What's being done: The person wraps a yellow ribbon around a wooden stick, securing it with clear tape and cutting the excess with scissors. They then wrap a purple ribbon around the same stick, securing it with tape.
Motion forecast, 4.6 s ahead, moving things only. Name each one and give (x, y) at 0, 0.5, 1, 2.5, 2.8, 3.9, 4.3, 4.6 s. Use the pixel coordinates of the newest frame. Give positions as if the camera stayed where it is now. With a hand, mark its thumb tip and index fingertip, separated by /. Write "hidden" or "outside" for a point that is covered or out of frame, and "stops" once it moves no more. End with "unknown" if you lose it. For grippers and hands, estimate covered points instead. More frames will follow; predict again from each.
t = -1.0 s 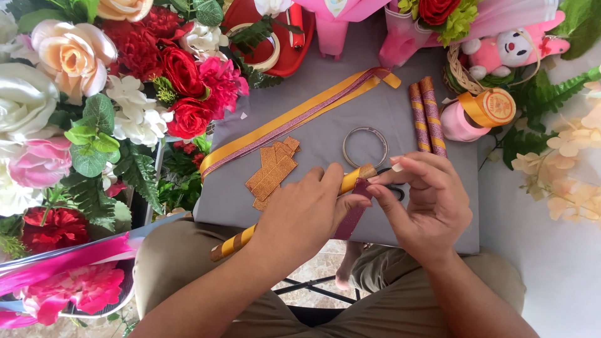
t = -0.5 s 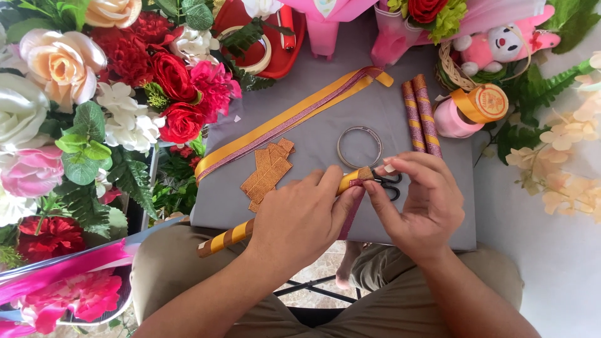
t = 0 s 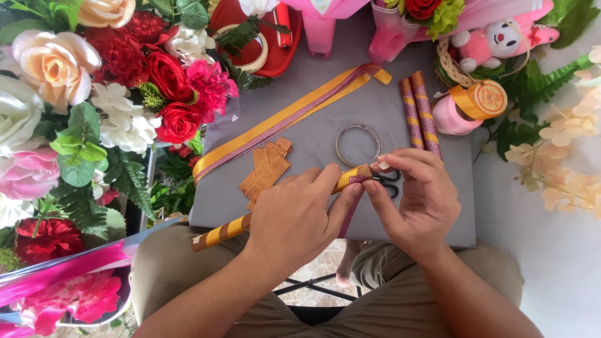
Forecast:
purple glitter ribbon: (347, 217) (347, 217) (358, 181) (353, 181) stops
left hand: (356, 187)/(331, 193) (355, 188)/(331, 196) (354, 189)/(329, 198) (346, 190)/(324, 196) stops
right hand: (368, 180)/(389, 156) (369, 178)/(389, 156) (382, 171)/(389, 157) (366, 178)/(363, 182) (363, 178)/(359, 181) (358, 180)/(357, 184) (354, 181)/(354, 183) (357, 181)/(352, 178)

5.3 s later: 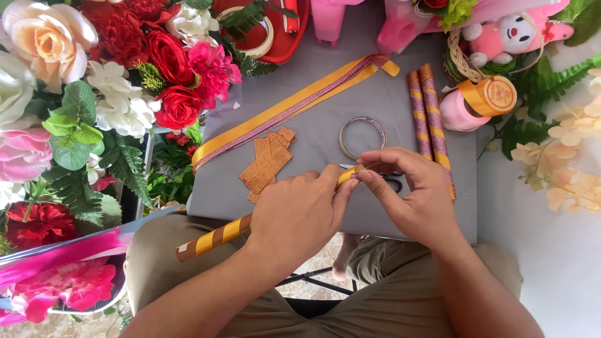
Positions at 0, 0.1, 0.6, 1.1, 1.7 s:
purple glitter ribbon: (355, 176) (356, 175) (360, 176) (359, 178) (346, 199)
left hand: (349, 185)/(327, 190) (348, 185)/(327, 191) (351, 187)/(328, 192) (353, 189)/(330, 189) (332, 191)/(370, 149)
right hand: (360, 173)/(360, 160) (362, 172)/(360, 159) (363, 172)/(355, 166) (361, 169)/(357, 167) (383, 153)/(366, 154)

